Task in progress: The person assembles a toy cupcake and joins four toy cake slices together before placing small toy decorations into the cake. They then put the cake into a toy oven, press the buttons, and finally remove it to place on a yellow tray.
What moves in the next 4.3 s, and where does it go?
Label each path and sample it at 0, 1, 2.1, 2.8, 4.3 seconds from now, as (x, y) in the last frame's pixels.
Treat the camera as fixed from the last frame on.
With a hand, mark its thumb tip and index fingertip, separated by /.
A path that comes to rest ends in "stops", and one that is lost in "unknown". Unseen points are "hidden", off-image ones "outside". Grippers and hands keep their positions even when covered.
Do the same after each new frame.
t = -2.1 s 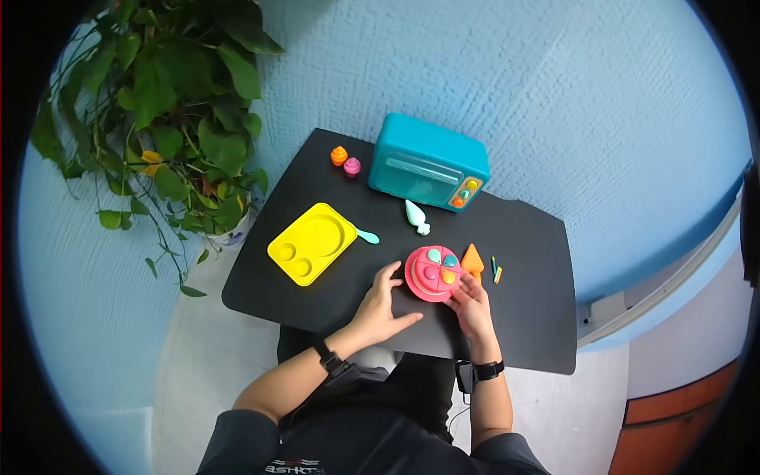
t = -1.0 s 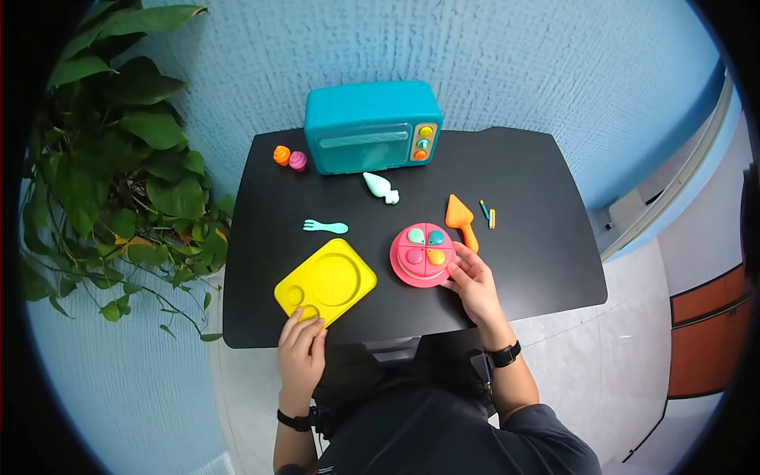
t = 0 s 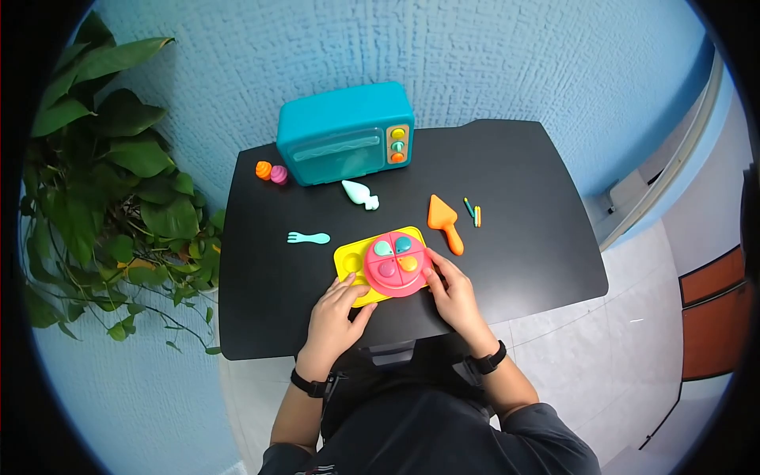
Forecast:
orange toy cupcake: (264, 170) (267, 170) (261, 209) (301, 210) (316, 203)
pink toy cupcake: (279, 175) (278, 174) (277, 217) (320, 221) (339, 206)
left hand: (374, 304)/(366, 294) (290, 185)/(267, 154) (293, 223)/(278, 209) (338, 227)/(321, 215) (348, 219)/(332, 200)
right hand: (425, 272)/(429, 251) (410, 294)/(432, 251) (412, 291)/(429, 258) (410, 297)/(418, 271) (378, 227)/(377, 209)

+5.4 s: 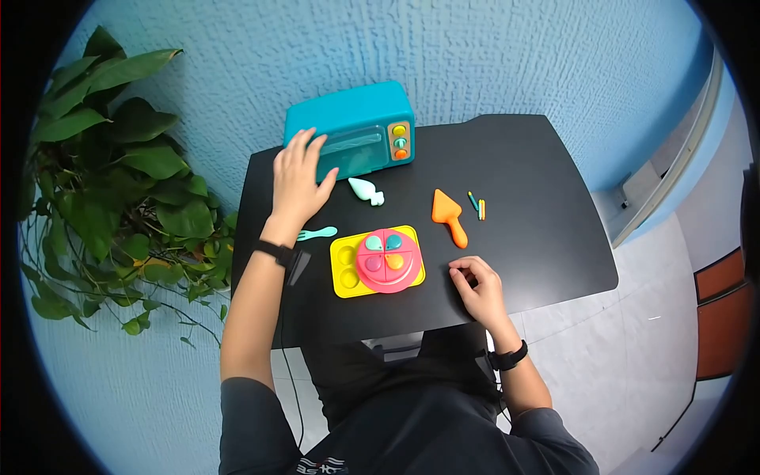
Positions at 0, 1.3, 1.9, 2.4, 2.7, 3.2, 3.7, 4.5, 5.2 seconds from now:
pink toy cake on plate: (388, 260) (389, 259) (386, 257) (383, 260) (384, 258) (351, 185) (339, 156) (347, 157) (347, 157)
translucent teal toy oven door: (347, 153) (359, 181) (350, 196) (350, 196) (350, 196) (350, 196) (350, 196) (355, 194) (348, 152)
left hand: (332, 170)/(320, 137) (355, 219)/(348, 176) (387, 293)/(357, 250) (387, 294)/(356, 245) (387, 295)/(357, 249) (343, 289)/(321, 266) (343, 293)/(328, 275) (340, 221)/(332, 206) (329, 149)/(315, 124)
right hand: (455, 271)/(455, 266) (425, 255)/(427, 257) (419, 253)/(420, 250) (414, 256)/(415, 252) (416, 252)/(412, 253) (382, 179)/(375, 184) (361, 158)/(363, 155) (406, 179)/(405, 172) (403, 135)/(400, 105)

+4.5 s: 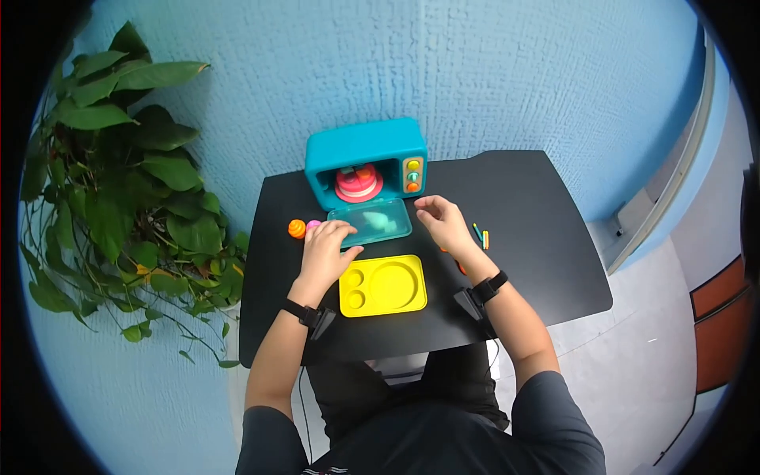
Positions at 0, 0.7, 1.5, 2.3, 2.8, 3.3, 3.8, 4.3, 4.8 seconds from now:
translucent teal toy oven door: (369, 222) (364, 183) stops
left hand: (357, 246)/(350, 232) (350, 178)/(337, 154) (350, 174)/(338, 155) (353, 176)/(339, 156) (352, 176)/(338, 156) (354, 176)/(340, 156) stops
right hand: (419, 210)/(418, 204) (417, 169)/(416, 141) (413, 174)/(413, 141) (411, 183)/(414, 144) (410, 185)/(414, 145) (415, 186)/(414, 147) (414, 187)/(416, 145) stops

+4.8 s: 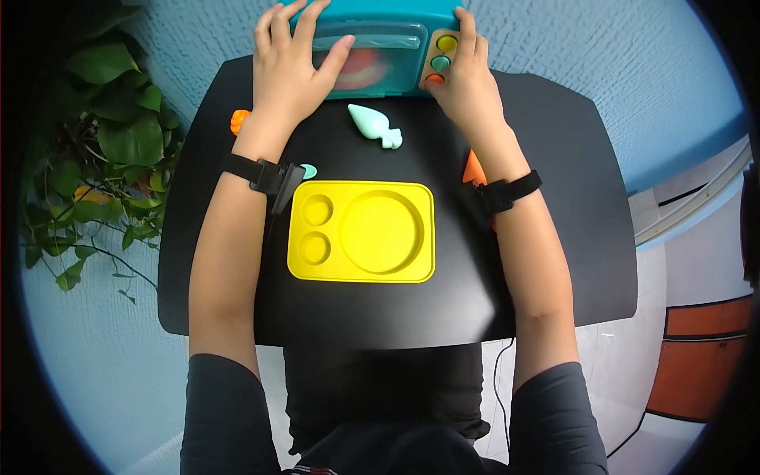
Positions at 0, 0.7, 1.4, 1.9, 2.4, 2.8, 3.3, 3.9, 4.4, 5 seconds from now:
left hand: (350, 44)/(331, 3) (359, 58)/(331, 2) (359, 58)/(330, 3) unknown
right hand: (430, 85)/(457, 16) (429, 80)/(460, 14) (430, 84)/(461, 16) (431, 83)/(462, 16) (430, 83)/(462, 15) (430, 83)/(461, 15) (430, 83)/(462, 16) (430, 83)/(461, 17) (441, 64)/(465, 20) (447, 62)/(471, 20)

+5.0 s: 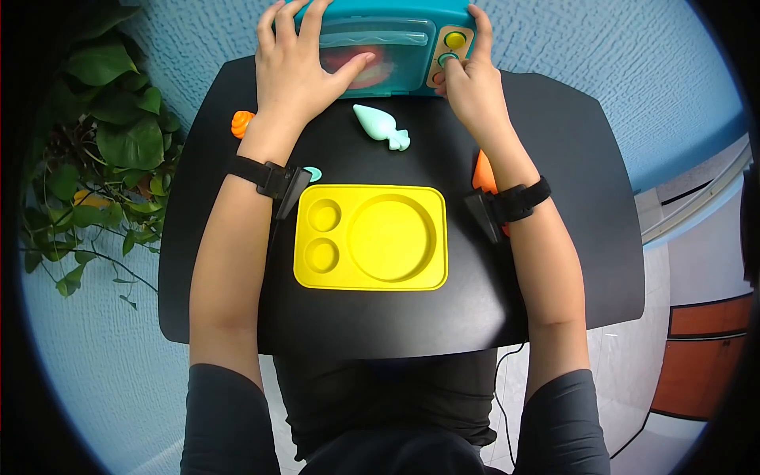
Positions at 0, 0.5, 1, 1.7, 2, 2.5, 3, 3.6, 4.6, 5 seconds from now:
right hand: (456, 61)/(479, 18) (458, 59)/(471, 50) (459, 48)/(486, 4) (461, 58)/(472, 14) (461, 62)/(475, 33) (457, 57)/(470, 43) (460, 55)/(480, 42) (452, 47)/(467, 6) (462, 46)/(467, 7) (446, 74)/(465, 10)

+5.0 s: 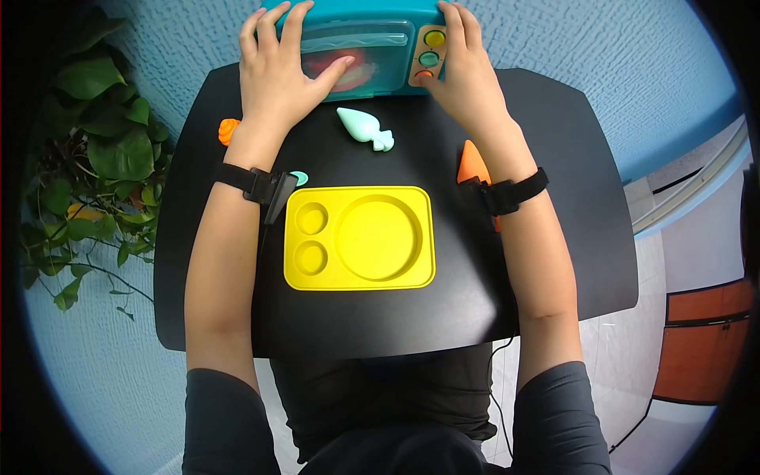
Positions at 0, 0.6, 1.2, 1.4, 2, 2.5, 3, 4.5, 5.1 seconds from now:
pink toy cake on plate: (347, 69) (347, 69) (347, 69) (347, 69) (347, 69) (347, 69) (347, 69) (326, 61) (330, 72)
translucent teal toy oven door: (353, 61) (353, 61) (353, 58) (354, 60) (346, 65) (346, 67) (339, 81) (304, 131) (304, 131)
right hand: (427, 74)/(443, 9) (427, 76)/(445, 9) (427, 74)/(443, 8) (429, 68)/(446, 6) (435, 65)/outside (428, 70)/(445, 0) (439, 74)/outside (356, 76)/(350, 77) (374, 83)/(364, 87)

